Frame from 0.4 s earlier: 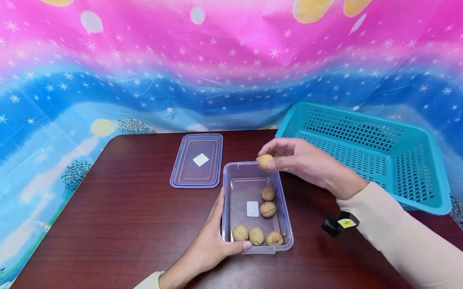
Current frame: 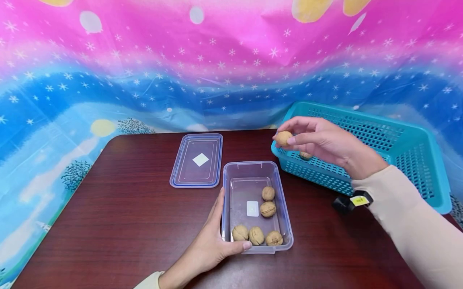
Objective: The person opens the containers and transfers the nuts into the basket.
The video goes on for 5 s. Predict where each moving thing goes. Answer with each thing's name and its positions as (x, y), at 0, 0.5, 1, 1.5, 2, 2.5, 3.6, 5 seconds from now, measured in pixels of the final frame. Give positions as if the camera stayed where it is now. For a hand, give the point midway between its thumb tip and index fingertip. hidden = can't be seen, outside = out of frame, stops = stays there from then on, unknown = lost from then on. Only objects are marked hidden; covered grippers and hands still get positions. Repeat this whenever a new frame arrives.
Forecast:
walnut: (284, 140) (302, 124) (314, 121) (317, 127) (314, 142) (316, 144) (319, 146) (321, 148)
right hand: (286, 135) (304, 119) (316, 116) (318, 124) (315, 140) (315, 142) (319, 144) (304, 130)

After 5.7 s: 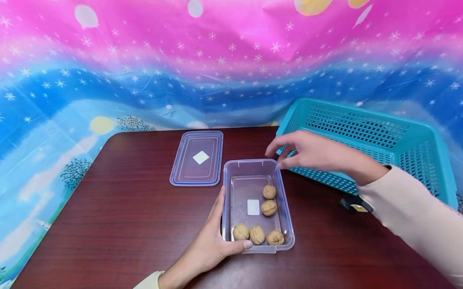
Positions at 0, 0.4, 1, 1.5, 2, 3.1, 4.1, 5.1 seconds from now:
walnut: (241, 232) (241, 232) (241, 232) (241, 232) (241, 232) (240, 233) (237, 235) (244, 212)
right hand: (273, 162) (252, 193) (242, 212) (243, 220) (244, 225) (242, 229) (242, 237) (245, 213)

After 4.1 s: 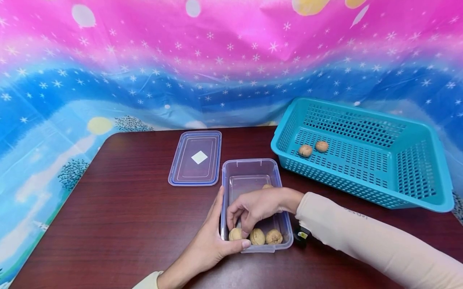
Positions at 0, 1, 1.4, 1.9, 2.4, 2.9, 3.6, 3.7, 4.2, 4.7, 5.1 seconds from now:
walnut: (236, 234) (242, 211) (260, 176) (293, 143) (322, 126) (327, 136) (330, 153) (329, 153) (328, 154) (328, 158) (328, 160)
right hand: (241, 236) (244, 213) (261, 177) (295, 140) (326, 123) (329, 133) (331, 152) (330, 152) (328, 153) (329, 156) (329, 157)

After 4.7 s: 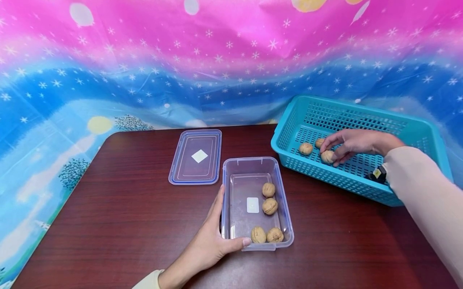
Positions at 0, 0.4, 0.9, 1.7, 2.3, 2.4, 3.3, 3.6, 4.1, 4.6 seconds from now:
right hand: (329, 155) (329, 155) (327, 153) (333, 141) (327, 134) (323, 137) (286, 171) (265, 198) (251, 218) (249, 223)

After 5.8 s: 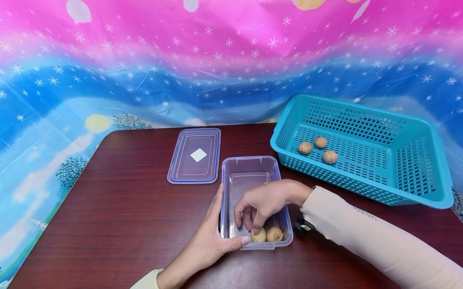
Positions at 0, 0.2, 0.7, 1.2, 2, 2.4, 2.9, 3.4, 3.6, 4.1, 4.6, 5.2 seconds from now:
walnut: (259, 234) (259, 235) (259, 235) (256, 234) (255, 234) (255, 234) (254, 224) (260, 203) (268, 190) (296, 153) (313, 140) (312, 152)
right hand: (251, 233) (252, 233) (252, 233) (253, 235) (256, 240) (257, 241) (255, 228) (261, 206) (269, 192) (296, 154) (313, 137) (311, 151)

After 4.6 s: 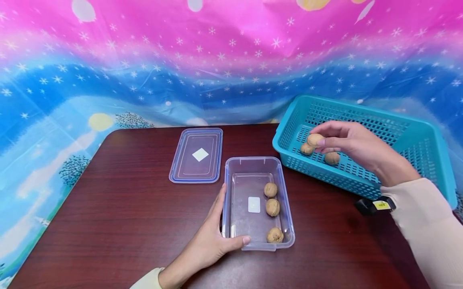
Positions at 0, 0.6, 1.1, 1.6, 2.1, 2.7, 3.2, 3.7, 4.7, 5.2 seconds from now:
walnut: (315, 140) (315, 153) (315, 158) (318, 159) (320, 159) (324, 162) (322, 162) (328, 165) stops
right hand: (316, 138) (313, 151) (316, 157) (319, 157) (322, 157) (325, 159) (326, 156) (328, 154) (315, 146) (279, 168)

